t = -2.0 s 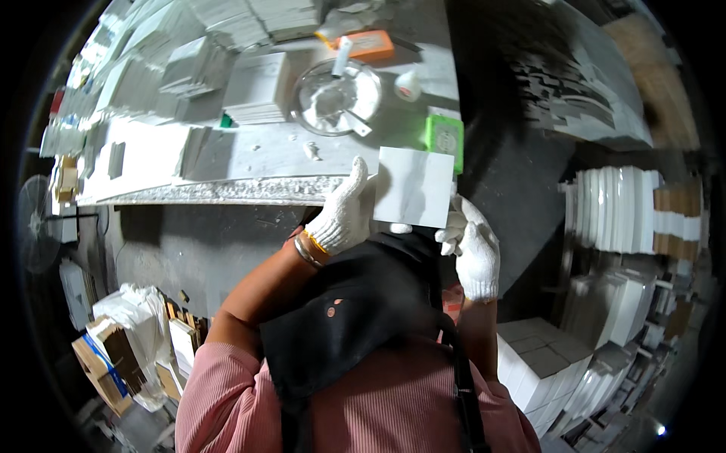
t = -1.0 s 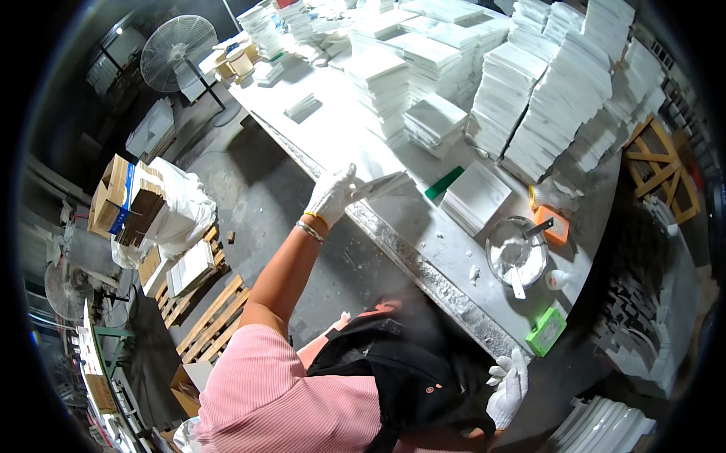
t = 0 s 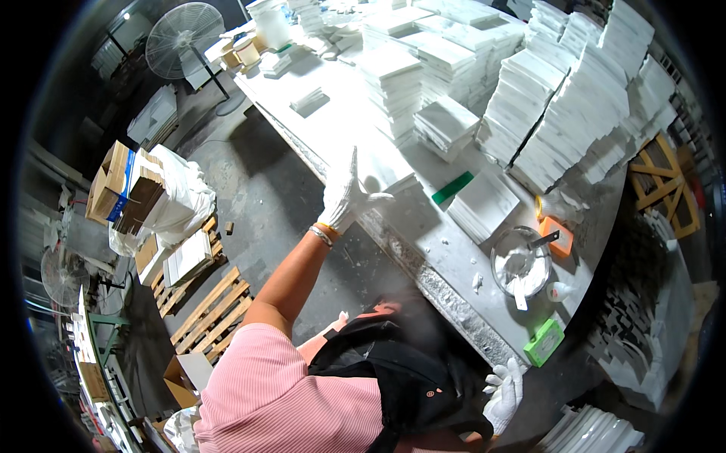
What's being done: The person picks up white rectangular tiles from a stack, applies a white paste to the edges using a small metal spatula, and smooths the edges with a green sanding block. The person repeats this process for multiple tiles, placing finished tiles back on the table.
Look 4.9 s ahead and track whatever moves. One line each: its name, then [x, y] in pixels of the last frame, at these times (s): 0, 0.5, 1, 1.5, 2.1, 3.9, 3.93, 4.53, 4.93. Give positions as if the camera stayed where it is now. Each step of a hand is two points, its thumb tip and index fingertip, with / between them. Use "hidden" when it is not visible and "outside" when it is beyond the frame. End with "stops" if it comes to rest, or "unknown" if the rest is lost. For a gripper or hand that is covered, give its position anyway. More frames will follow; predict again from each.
white square marble tile: [488, 202] [488, 202] [491, 200] [483, 207] [495, 339] [378, 169] stops
white square marble tile: hidden hidden hidden hidden [491, 212] [478, 206] [475, 203] [397, 227] [411, 281]
left hand: [389, 200]/[349, 145] [448, 263]/[450, 223] [501, 233]/[478, 177] [491, 244]/[460, 176] [465, 366]/[483, 280] [391, 207]/[358, 155] [390, 210]/[358, 156] [389, 277]/[388, 203] [397, 278]/[415, 281]
right hand: [510, 377]/[512, 361] [509, 376]/[511, 362] [505, 377]/[507, 362] [504, 376]/[505, 360] [507, 359]/[508, 339] [506, 231]/[523, 207] [499, 231]/[516, 204] [445, 267]/[431, 231] [444, 273]/[439, 275]

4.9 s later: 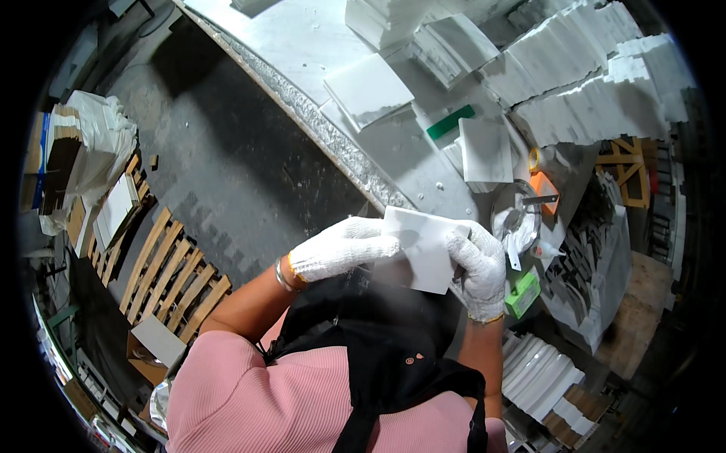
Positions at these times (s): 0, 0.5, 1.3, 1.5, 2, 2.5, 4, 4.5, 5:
white square marble tile: [417, 249] [416, 251] [394, 237] [394, 182] [372, 80] stops
white square marble tile: [485, 149] [485, 149] [485, 149] [485, 149] [485, 149] [478, 150] [455, 310] [448, 297] [455, 299]
left hand: [396, 242]/[408, 237] [381, 222]/[381, 244] [353, 197]/[388, 212] [356, 178]/[374, 157] [341, 88]/[336, 97] [376, 156]/[372, 165] [445, 314]/[454, 285] [441, 262]/[442, 269] [441, 242]/[457, 276]
right hand: [450, 234]/[439, 232] [456, 233]/[443, 241] [421, 267]/[425, 248] [424, 244]/[428, 220] [448, 243]/[461, 219] [445, 172]/[495, 138] [492, 301]/[487, 287] [451, 325]/[457, 307] [463, 320]/[463, 308]

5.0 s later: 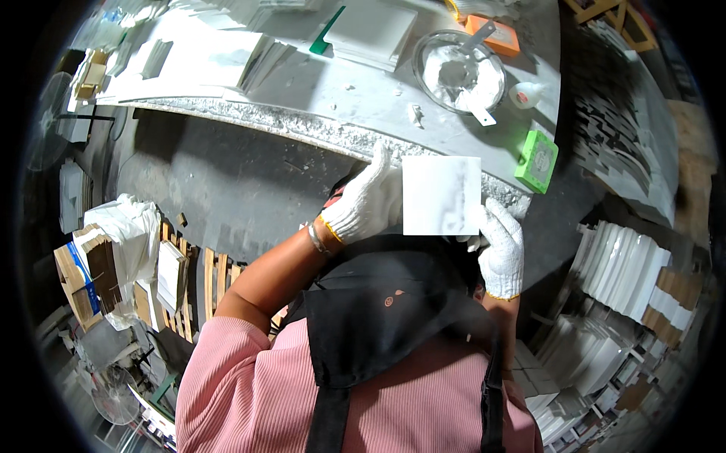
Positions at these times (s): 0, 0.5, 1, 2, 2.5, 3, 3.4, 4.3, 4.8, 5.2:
white square marble tile: [441, 196] [436, 193] [426, 189] [420, 183] [416, 171] [419, 161] [401, 144] [408, 122] [401, 103] [414, 76]
small flat metal spatula: [480, 111] [480, 111] [480, 111] [480, 111] [480, 111] [480, 111] [480, 111] [473, 105] [470, 101] [504, 81]
left hand: [381, 141]/[437, 170] [416, 193]/[431, 174] [409, 191]/[423, 171] [401, 184]/[411, 174] [398, 171]/[408, 161] [402, 165]/[410, 151] [390, 149]/[400, 126] [389, 125]/[388, 111] [392, 116]/[385, 95] [408, 97]/[397, 68]
right hand: [477, 220]/[470, 205] [466, 221]/[463, 210] [452, 218]/[454, 213] [446, 212]/[456, 206] [447, 191]/[442, 190] [445, 186]/[448, 190] [435, 173]/[437, 160] [489, 120]/[490, 109] [492, 115]/[489, 105] [533, 107]/[529, 93]

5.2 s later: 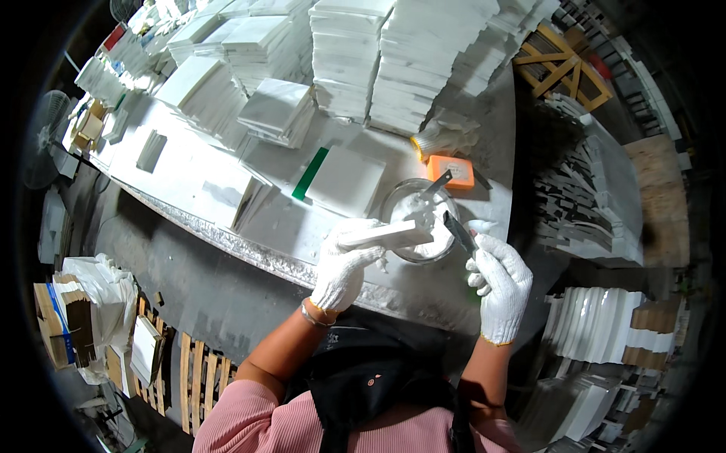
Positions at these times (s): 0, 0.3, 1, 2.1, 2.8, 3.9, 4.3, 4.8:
white square marble tile: [383, 236] [391, 233] [397, 229] [397, 231] [399, 236] stops
small flat metal spatula: [458, 232] [460, 229] [456, 232] [457, 229] [455, 230] [451, 246] [442, 249] hidden
left hand: [378, 253]/[369, 223] [386, 254]/[379, 223] [394, 241]/[388, 222] [395, 242]/[389, 224] [399, 246]/[394, 227] [398, 247]/[392, 227] [394, 247]/[388, 228] [393, 251]/[388, 233]
right hand: [482, 253]/[480, 238] [487, 253]/[485, 236] [478, 258]/[480, 239] [481, 258]/[485, 240] [479, 254]/[479, 238] [479, 268]/[476, 255] [462, 265]/[460, 254] [471, 240]/[490, 223]

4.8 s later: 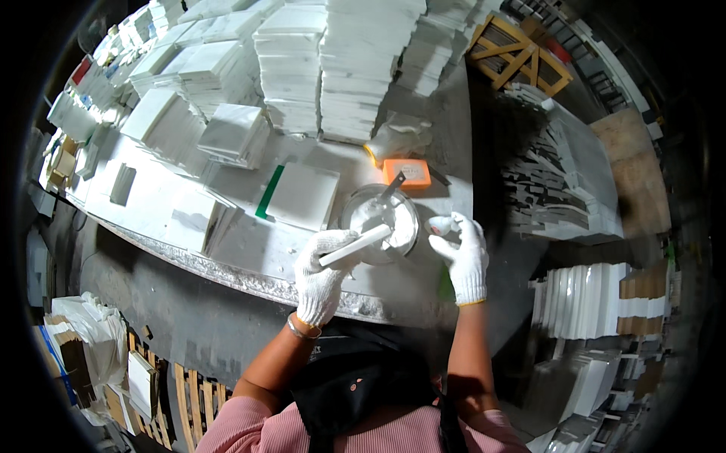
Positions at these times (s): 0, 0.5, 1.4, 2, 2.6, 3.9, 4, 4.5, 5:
small flat metal spatula: hidden hidden [399, 261] [399, 261] hidden [399, 234] [400, 233] [404, 224] [406, 224]
small white glue bottle: [442, 225] [449, 231] [434, 251] [436, 245] [447, 220] stops
right hand: [435, 237]/[452, 218] [440, 241]/[448, 222] [429, 266]/[435, 242] [431, 260]/[436, 235] [439, 225]/[447, 212] [418, 240]/[411, 230] [419, 240]/[413, 230] [430, 234]/[424, 220] [430, 233]/[426, 220]

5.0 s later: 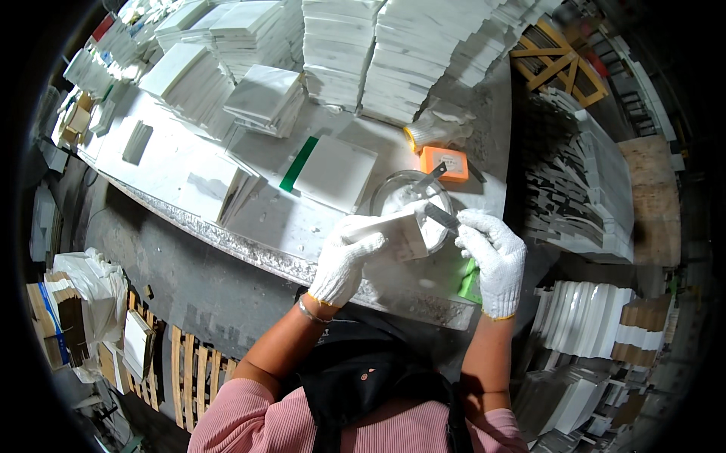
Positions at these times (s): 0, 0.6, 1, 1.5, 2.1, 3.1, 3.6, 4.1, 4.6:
white square marble tile: [388, 238] [388, 236] [391, 246] [385, 250] [386, 250] [394, 246] [398, 248] [393, 251] [392, 255]
small flat metal spatula: [442, 217] [441, 217] [432, 217] [437, 217] [443, 217] [434, 238] stops
small white glue bottle: [476, 217] [476, 217] [476, 217] [476, 217] [476, 217] [476, 217] [483, 213] [482, 222] [460, 241]
left hand: [378, 238]/[373, 222] [377, 238]/[373, 222] [376, 241]/[383, 230] [373, 242]/[375, 230] [374, 241]/[372, 229] [385, 238]/[391, 229] [393, 240]/[393, 231] [385, 245]/[386, 236] [382, 245]/[381, 236]
right hand: [466, 231]/[463, 217] [467, 234]/[464, 217] [451, 230]/[449, 217] [455, 229]/[451, 217] [460, 231]/[458, 216] [463, 232]/[463, 229] [471, 216]/[478, 199] [466, 232]/[479, 213] [447, 250]/[453, 231]

